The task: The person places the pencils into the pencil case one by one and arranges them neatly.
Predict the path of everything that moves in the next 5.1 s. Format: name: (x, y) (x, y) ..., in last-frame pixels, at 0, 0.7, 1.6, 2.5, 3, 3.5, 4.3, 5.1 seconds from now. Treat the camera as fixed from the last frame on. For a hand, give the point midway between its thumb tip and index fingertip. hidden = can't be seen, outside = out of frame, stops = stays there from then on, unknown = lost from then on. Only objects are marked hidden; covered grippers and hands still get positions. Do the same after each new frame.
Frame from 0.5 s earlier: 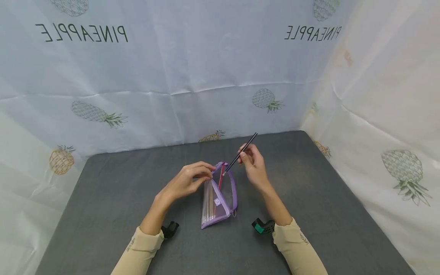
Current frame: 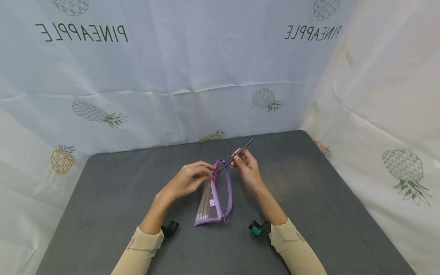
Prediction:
purple mesh pencil case: (214, 197) (221, 191) (210, 199) (212, 196) (212, 197) (212, 197) (209, 198) (208, 198)
black striped pencil: (234, 157) (266, 141) (270, 140) (233, 163) (226, 174) (222, 179) (222, 184) (217, 193)
right hand: (233, 156) (266, 141) (274, 137) (234, 159) (226, 171) (223, 176) (223, 182) (227, 181)

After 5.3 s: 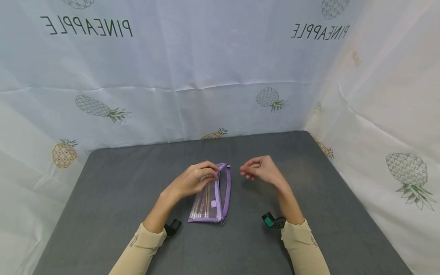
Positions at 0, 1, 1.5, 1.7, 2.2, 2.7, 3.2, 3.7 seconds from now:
purple mesh pencil case: (210, 197) (219, 190) stops
left hand: (213, 179) (209, 169) (207, 183) (208, 187) (211, 189) (215, 194) (208, 193) (207, 196)
right hand: (241, 170) (257, 160) (219, 186) (221, 190) (224, 193) (224, 189) (224, 192) (224, 195)

